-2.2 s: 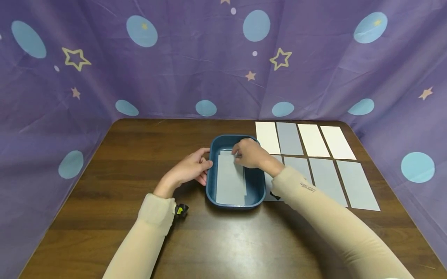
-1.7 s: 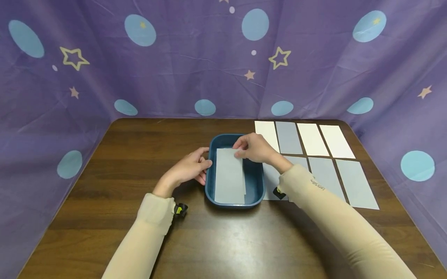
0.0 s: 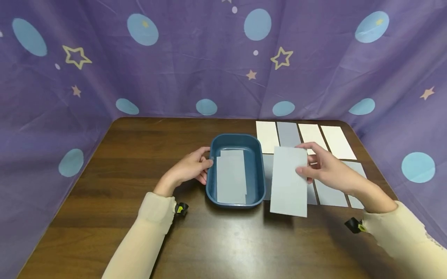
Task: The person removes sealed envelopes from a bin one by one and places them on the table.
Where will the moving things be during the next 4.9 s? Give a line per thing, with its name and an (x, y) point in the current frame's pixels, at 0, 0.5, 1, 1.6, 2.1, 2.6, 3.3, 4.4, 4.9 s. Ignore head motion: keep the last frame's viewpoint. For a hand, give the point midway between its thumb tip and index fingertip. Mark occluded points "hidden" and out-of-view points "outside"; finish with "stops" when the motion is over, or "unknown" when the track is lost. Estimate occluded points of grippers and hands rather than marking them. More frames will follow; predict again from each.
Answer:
grey envelope: (289, 181) (286, 226) (280, 233) (281, 236) stops
grey envelope: (232, 177) (232, 177) (232, 177) (232, 177) (232, 177) (233, 177) (232, 178) (233, 172) (295, 163)
right hand: (290, 158) (280, 200) (276, 210) (273, 200) (231, 159) (225, 159) (225, 157) (236, 157) (293, 139)

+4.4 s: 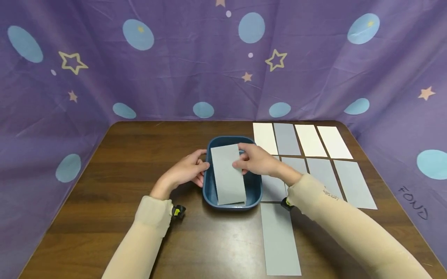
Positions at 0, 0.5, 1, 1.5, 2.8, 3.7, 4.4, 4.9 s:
grey envelope: (228, 174) (289, 164) (315, 212) (312, 228) (314, 239) stops
grey envelope: hidden (230, 180) (230, 180) (230, 180) (230, 180) (231, 181) (228, 178) (252, 154)
right hand: (232, 159) (288, 140) (307, 188) (304, 203) (294, 182) (228, 163) (224, 157) (252, 132)

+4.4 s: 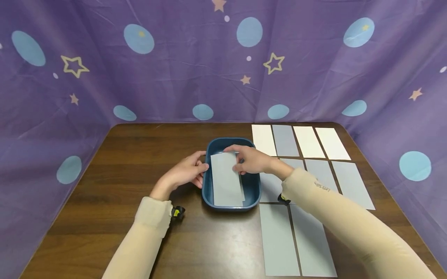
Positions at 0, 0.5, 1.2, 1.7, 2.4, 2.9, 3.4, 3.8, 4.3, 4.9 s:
grey envelope: (227, 179) (250, 155) (339, 203) (347, 237) (344, 237) (347, 245) stops
grey envelope: hidden (230, 179) (230, 179) (230, 179) (230, 179) (230, 179) (230, 180) (228, 183) (226, 179) (238, 165)
right hand: (223, 159) (250, 133) (331, 177) (338, 210) (336, 211) (295, 173) (226, 162) (224, 161) (222, 159) (236, 143)

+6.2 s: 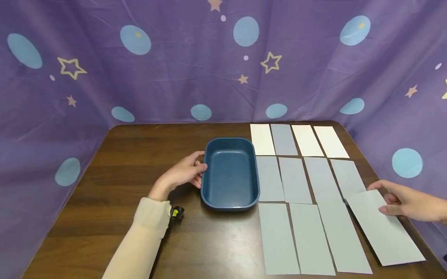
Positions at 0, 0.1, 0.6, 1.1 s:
grey envelope: (384, 226) (384, 232) (379, 240) hidden
right hand: (368, 199) (370, 205) (368, 215) unknown

